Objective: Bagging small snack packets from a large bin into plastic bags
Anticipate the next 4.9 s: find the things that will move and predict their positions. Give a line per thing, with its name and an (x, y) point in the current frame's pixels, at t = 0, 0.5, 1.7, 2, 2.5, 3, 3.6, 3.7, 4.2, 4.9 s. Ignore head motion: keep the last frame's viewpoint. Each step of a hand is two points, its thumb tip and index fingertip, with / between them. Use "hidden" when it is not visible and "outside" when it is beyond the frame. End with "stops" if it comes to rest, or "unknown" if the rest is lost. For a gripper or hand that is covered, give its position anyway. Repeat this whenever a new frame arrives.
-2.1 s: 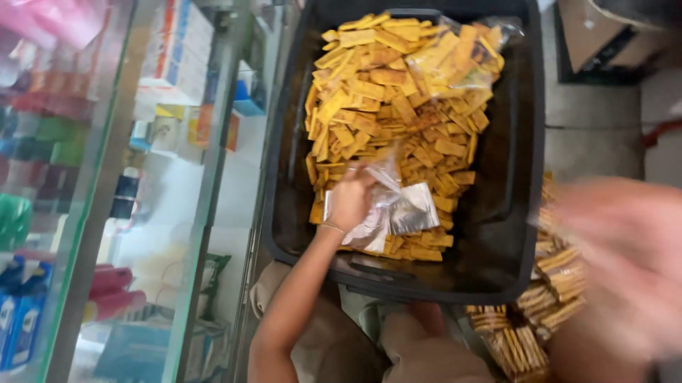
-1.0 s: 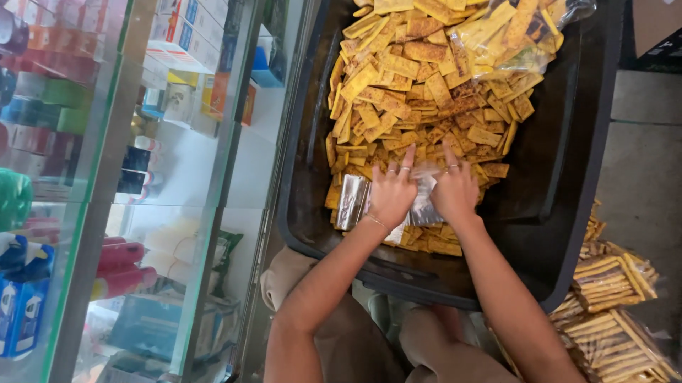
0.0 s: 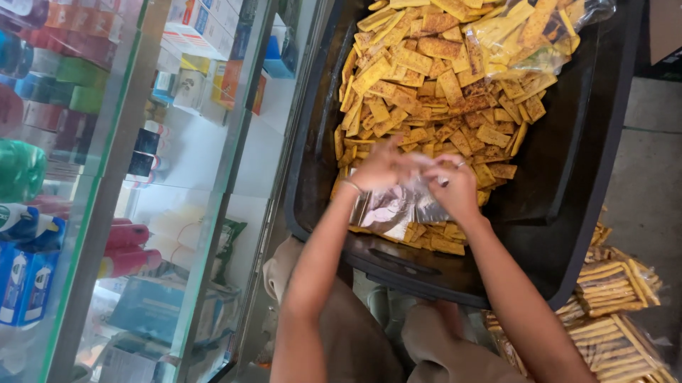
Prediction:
clear plastic bag: (422, 181) (429, 175) (429, 186) (415, 148) (443, 169) (452, 173) (451, 175) (455, 176) (484, 167) (484, 158)
yellow rectangular cracker: hidden hidden (417, 176) (418, 159) (446, 180) (462, 172) (466, 169) (468, 170) (481, 173) hidden
left hand: (412, 177)/(422, 171) (350, 149)/(350, 148) (411, 181)/(417, 172) (412, 169)/(410, 155) (431, 186)/(436, 176) (438, 198)/(442, 194) (441, 199)/(429, 197) (443, 201)/(428, 199) (358, 155)/(360, 148) (416, 157)/(420, 138)
right hand: (428, 179)/(421, 173) (430, 169)/(439, 163) (419, 191)/(422, 167) (512, 146)/(511, 145) (451, 159)/(455, 149) (445, 160)/(455, 152) (455, 162)/(452, 158) (455, 157)/(449, 154) (505, 147)/(490, 148) (510, 147)/(493, 136)

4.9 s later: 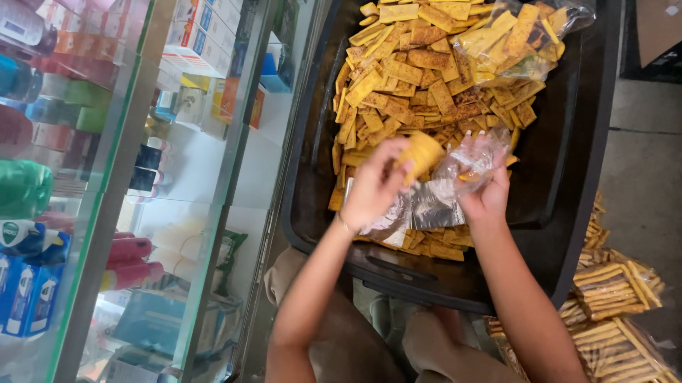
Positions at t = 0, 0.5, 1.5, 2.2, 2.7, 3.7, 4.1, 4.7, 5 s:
clear plastic bag: (476, 162) (461, 168) (473, 160) (465, 170) (473, 160) (448, 166) (474, 158) (479, 155) (492, 155)
yellow rectangular cracker: hidden hidden hidden hidden hidden hidden hidden (369, 122) (413, 173)
left hand: (408, 162)/(410, 143) (444, 187)/(448, 186) (394, 144)/(402, 142) (356, 148)/(347, 136) (398, 166)/(396, 154) (442, 184)/(441, 188) (366, 138)/(363, 133) (365, 127)/(359, 138) (385, 180)/(392, 181)
right hand: (501, 150)/(485, 139) (483, 153)/(462, 140) (503, 147)/(483, 145) (499, 154)/(473, 143) (511, 151)/(487, 138) (469, 154)/(442, 150) (503, 146)/(484, 144) (514, 148)/(483, 132) (530, 151)/(509, 127)

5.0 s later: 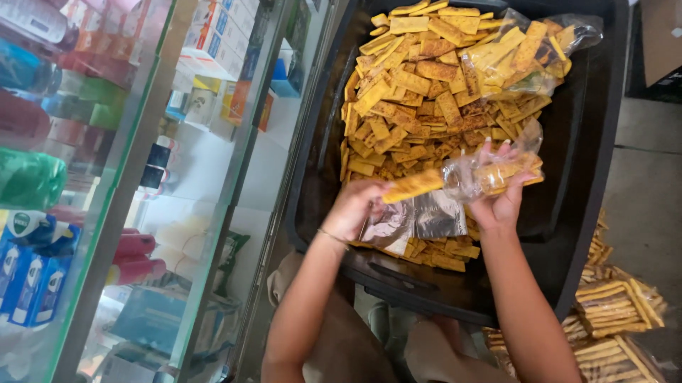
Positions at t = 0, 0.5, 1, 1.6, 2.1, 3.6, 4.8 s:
clear plastic bag: (493, 170) (461, 176) (466, 176) (458, 176) (481, 183) (490, 175) (480, 181)
yellow rectangular cracker: (413, 185) (449, 184) hidden hidden hidden hidden hidden
left hand: (386, 191)/(393, 192) (428, 188)/(429, 196) (429, 188)/(428, 195) (433, 173)/(443, 163) (354, 161)/(351, 150) (457, 193)/(459, 171) (364, 104)/(361, 98)
right hand: (531, 168)/(511, 143) (482, 170)/(452, 153) (478, 172)/(460, 159) (479, 163)/(459, 153) (509, 175)/(489, 159) (505, 175)/(480, 153) (514, 177)/(494, 164)

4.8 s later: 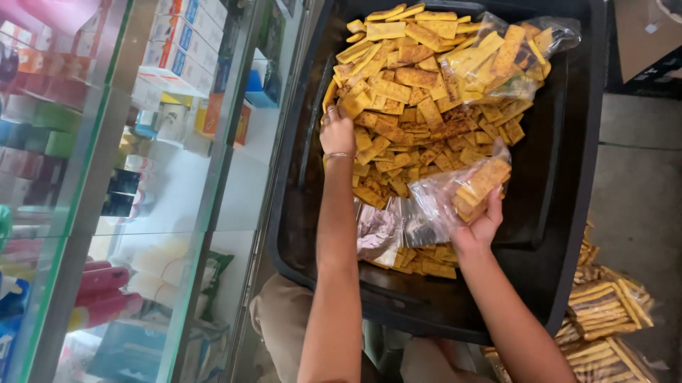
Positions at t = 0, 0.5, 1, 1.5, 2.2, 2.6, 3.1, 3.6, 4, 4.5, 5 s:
clear plastic bag: (465, 191) (491, 180) (478, 181) (463, 187) (457, 190) (434, 200) (424, 199) (489, 190) (492, 198) (490, 191) (490, 189)
yellow rectangular cracker: hidden (387, 203) (411, 214) (421, 208) (431, 209) (424, 210) hidden hidden hidden hidden hidden
left hand: (341, 115)/(338, 109) (379, 227)/(375, 199) (405, 235)/(396, 208) (412, 230)/(403, 204) (412, 232)/(417, 206) (418, 233)/(421, 198) (423, 212)/(417, 205) (379, 203)/(407, 205) (348, 154)/(348, 144) (354, 160)/(342, 160) (382, 224)/(383, 226)
right hand: (498, 187)/(477, 172) (522, 180)/(503, 156) (511, 177)/(493, 154) (492, 174)/(474, 153) (485, 177)/(463, 158) (457, 184)/(430, 175) (443, 195)/(422, 179) (525, 194)/(505, 161) (527, 208)/(508, 166) (527, 197)/(511, 165) (533, 197)/(513, 161)

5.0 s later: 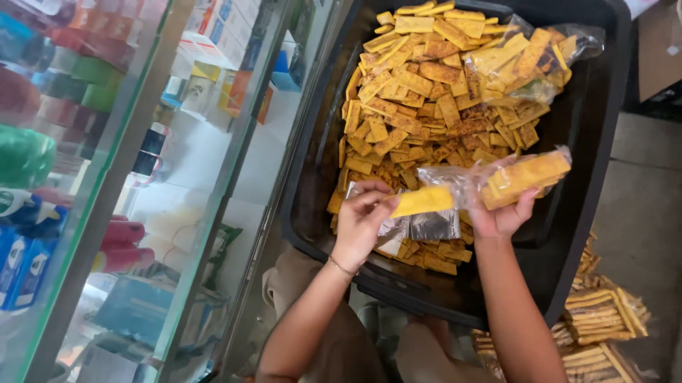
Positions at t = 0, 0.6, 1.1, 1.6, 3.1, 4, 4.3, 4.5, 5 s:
clear plastic bag: (501, 181) (502, 178) (503, 176) (494, 176) (497, 181) (475, 186) (472, 182) (489, 182) (515, 180)
yellow rectangular cracker: (422, 201) (425, 201) (434, 201) (436, 195) (461, 196) (451, 216) (456, 211) (466, 205) (415, 209)
left hand: (395, 200)/(396, 203) (398, 199)/(404, 207) (416, 217)/(415, 211) (415, 206)/(415, 203) (433, 209)/(430, 214) (451, 201)/(442, 186) (463, 192)/(459, 187) (476, 215)/(474, 193) (419, 214)/(422, 166)
right hand: (543, 190)/(526, 157) (528, 185)/(510, 156) (528, 179)/(512, 155) (529, 179)/(512, 152) (526, 182)/(516, 151) (486, 180)/(464, 165) (483, 180)/(466, 164) (506, 178)/(485, 160) (554, 183)/(538, 151)

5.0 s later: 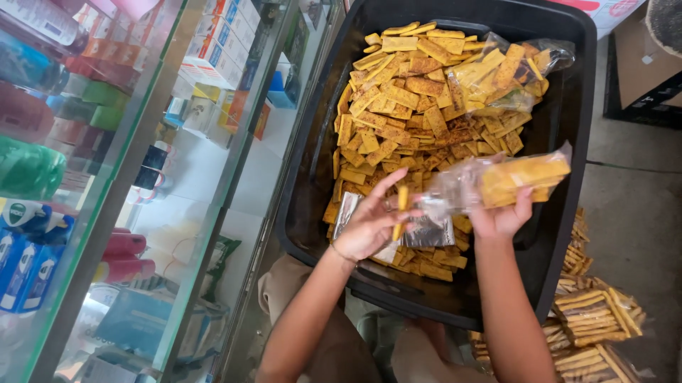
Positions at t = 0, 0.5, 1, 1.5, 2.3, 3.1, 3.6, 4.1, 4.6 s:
clear plastic bag: (498, 183) (477, 183) (472, 176) (461, 174) (452, 176) (507, 193) (486, 199) (496, 187) (468, 199)
yellow rectangular cracker: (401, 212) (406, 208) (411, 183) (400, 175) (382, 202) (357, 226) (417, 213) (456, 178) (435, 188)
left hand: (404, 216)/(405, 170) (434, 180)/(433, 178) (439, 161)/(443, 164) (426, 164)/(420, 164) (387, 188)/(397, 175) (373, 239)/(383, 188) (416, 225)/(406, 202) (455, 198)/(439, 162) (434, 207)/(418, 175)
right hand: (532, 184)/(518, 155) (499, 185)/(486, 161) (508, 176)/(491, 154) (498, 164)/(492, 159) (492, 166)/(481, 164) (592, 200)/(573, 196) (565, 180)/(552, 178) (578, 180)/(563, 176) (537, 186)/(523, 187)

